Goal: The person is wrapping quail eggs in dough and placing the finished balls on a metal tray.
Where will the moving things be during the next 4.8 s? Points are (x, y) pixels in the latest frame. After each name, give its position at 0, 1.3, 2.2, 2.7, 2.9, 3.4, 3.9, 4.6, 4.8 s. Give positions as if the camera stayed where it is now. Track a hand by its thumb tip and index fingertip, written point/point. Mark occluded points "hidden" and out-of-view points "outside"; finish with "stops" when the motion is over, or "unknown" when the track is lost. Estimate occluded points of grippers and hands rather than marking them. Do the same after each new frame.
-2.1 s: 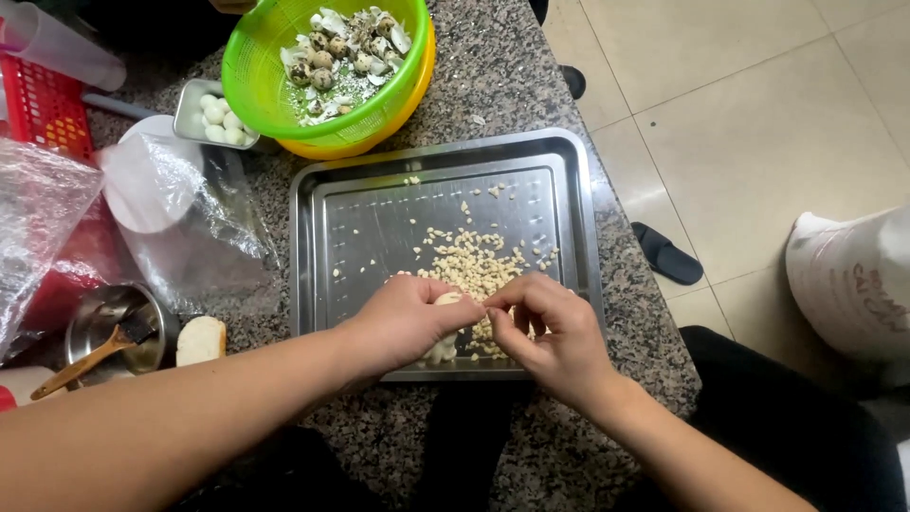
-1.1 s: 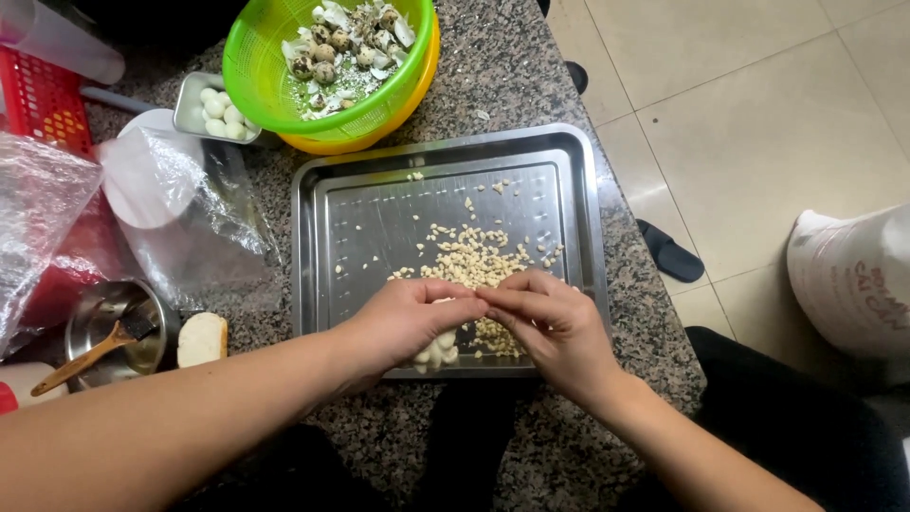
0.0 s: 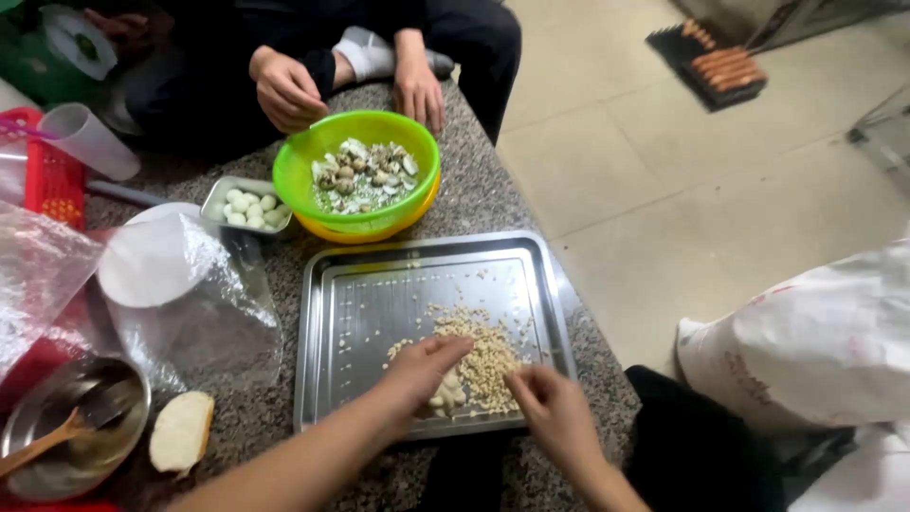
lump of pale dough: (446, 387) (437, 376) (457, 389) (463, 395) (464, 399) (455, 406) (463, 389) (452, 411) (451, 411)
left hand: (473, 340)/(470, 349) (455, 358)/(463, 351) (450, 349)/(468, 357) (451, 348)/(475, 353) (452, 352)/(482, 356) (435, 353)/(458, 396) (466, 347)/(482, 353) (425, 355)/(452, 393) (418, 357)/(443, 398)
right hand: (504, 383)/(507, 402) (443, 360)/(442, 360) (516, 301)/(513, 314) (508, 318)/(503, 312) (507, 316)/(505, 321) (511, 313)/(532, 341) (510, 317)/(497, 280) (500, 330)/(485, 312) (497, 329)/(484, 313)

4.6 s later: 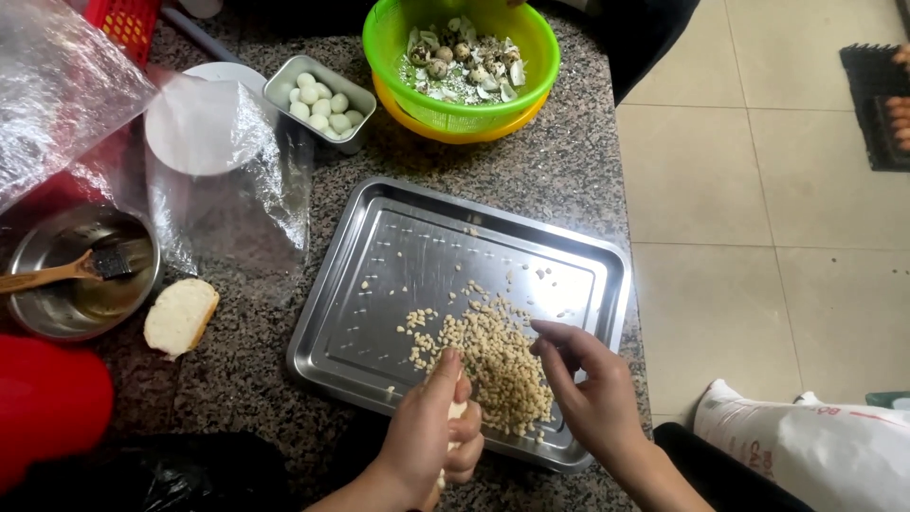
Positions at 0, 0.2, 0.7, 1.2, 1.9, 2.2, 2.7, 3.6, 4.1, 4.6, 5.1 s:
lump of pale dough: (454, 422) (452, 421) (481, 395) (486, 406) (482, 394) (477, 393) (482, 396) (450, 359) (495, 354) (492, 370) (482, 365)
left hand: (448, 348)/(461, 404) (439, 346)/(449, 404) (464, 361)/(485, 347) (497, 367)/(510, 382) (508, 369)/(509, 361) (509, 371)/(512, 371) (522, 399)/(514, 405) (485, 341)/(477, 360) (524, 333)/(529, 355) (522, 345)/(512, 358) (500, 337)/(497, 343)
right hand: (541, 353)/(532, 325) (538, 353)/(530, 327) (536, 353)/(524, 331) (551, 362)/(521, 349) (518, 378)/(502, 356) (512, 383)/(501, 357) (555, 379)/(543, 391) (523, 367)/(509, 349) (529, 351)/(523, 327) (533, 348)/(527, 359) (538, 341)/(534, 339)

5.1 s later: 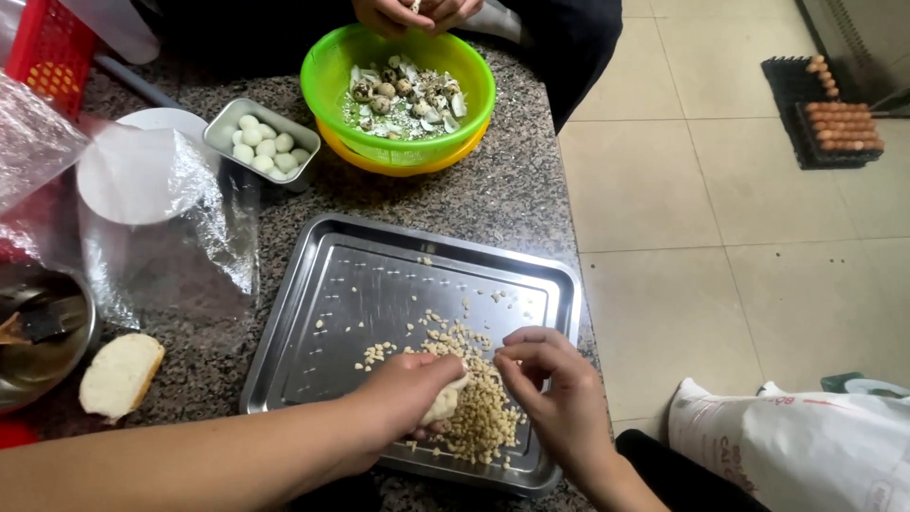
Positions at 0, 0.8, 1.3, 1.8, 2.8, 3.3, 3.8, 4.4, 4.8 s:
lump of pale dough: (445, 395) (443, 395) (446, 375) (452, 386) (439, 356) (458, 377) (457, 385) (469, 383) (451, 386)
left hand: (460, 366)/(460, 371) (459, 367)/(456, 365) (458, 334)/(467, 373) (485, 363)/(485, 372) (457, 319)/(461, 348) (488, 351)/(485, 363) (492, 356)/(491, 371) (503, 377)/(488, 371) (480, 351)/(478, 379)
right hand: (498, 367)/(494, 365) (505, 362)/(509, 399) (486, 367)/(475, 338) (485, 371)/(485, 363) (505, 365)/(506, 333) (485, 382)/(493, 339) (483, 387)/(485, 354) (510, 375)/(502, 385) (526, 358)/(515, 393)

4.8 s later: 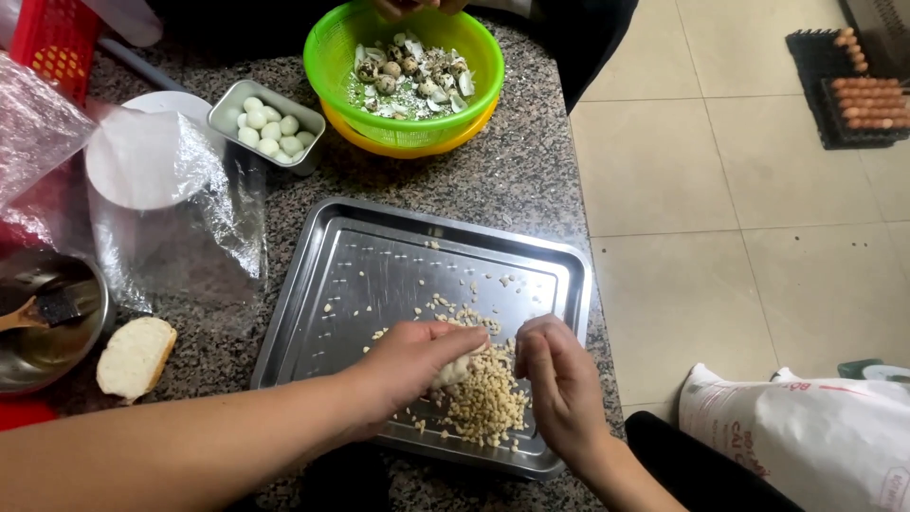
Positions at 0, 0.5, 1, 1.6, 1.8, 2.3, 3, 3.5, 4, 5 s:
lump of pale dough: (455, 366) (455, 364) (456, 371) (459, 363) (457, 362) (457, 370) (448, 373) (438, 373) (440, 373) (447, 361)
left hand: (485, 331)/(483, 359) (484, 334)/(487, 351) (490, 341)/(488, 364) (488, 344)/(489, 359) (482, 328)/(487, 351) (486, 341)/(489, 369) (481, 360)/(471, 351) (457, 341)/(427, 370) (466, 335)/(477, 341) (473, 372)/(466, 374)
right hand: (531, 338)/(520, 373) (501, 350)/(488, 316) (497, 352)/(492, 347) (528, 338)/(520, 365) (500, 347)/(505, 361) (483, 364)/(474, 332) (486, 366)/(489, 368) (554, 330)/(529, 365) (507, 346)/(487, 309) (479, 369)/(475, 364)

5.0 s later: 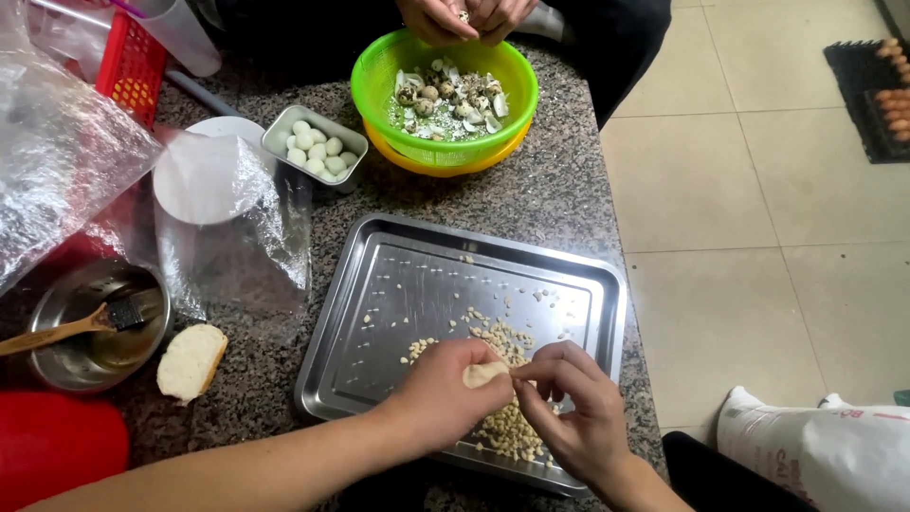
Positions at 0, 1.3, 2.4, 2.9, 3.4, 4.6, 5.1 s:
lump of pale dough: (485, 375) (480, 401) (471, 375) (466, 410) (459, 407) (466, 400) (465, 386)
left hand: (511, 386)/(503, 388) (508, 385)/(505, 411) (493, 372)/(500, 354) (500, 403)/(493, 407) (492, 378)/(494, 372) (487, 367)/(494, 390) (496, 355)/(494, 356)
right hand: (517, 384)/(513, 378) (513, 387)/(514, 393) (535, 355)/(535, 363) (510, 359)/(506, 356) (503, 381)/(495, 370) (523, 364)/(532, 388) (519, 391)/(546, 400)

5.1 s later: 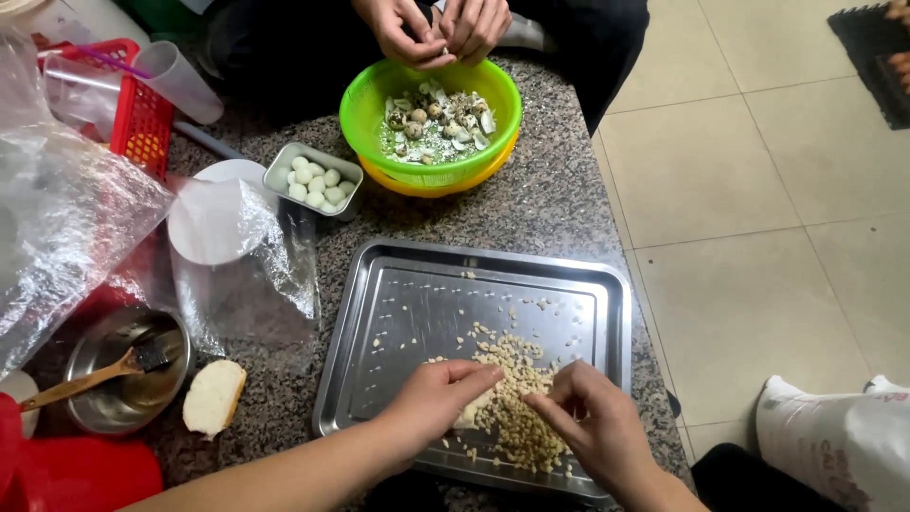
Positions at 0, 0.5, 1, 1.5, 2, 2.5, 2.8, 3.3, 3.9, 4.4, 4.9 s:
lump of pale dough: (473, 404) (463, 403) (466, 422) (486, 415) (469, 427) (463, 425) (464, 440) hidden hidden (433, 421) (452, 452)
left hand: (501, 371)/(502, 371) (489, 365)/(490, 382) (490, 401)/(496, 411) (517, 404)/(521, 413) (509, 392)/(512, 395) (496, 401)/(499, 402) (506, 411)/(508, 416) (520, 435)/(521, 443) (485, 347)/(478, 352) (474, 382)/(468, 387) (492, 411)/(491, 408)
right hand: (529, 404)/(557, 411) (521, 392)/(513, 374) (488, 413)/(477, 390) (528, 387)/(527, 401) (513, 396)/(512, 386) (508, 404)/(496, 392) (507, 425)/(505, 422) (540, 423)/(541, 425) (491, 369)/(479, 338) (479, 396)/(468, 379) (521, 405)/(515, 414)

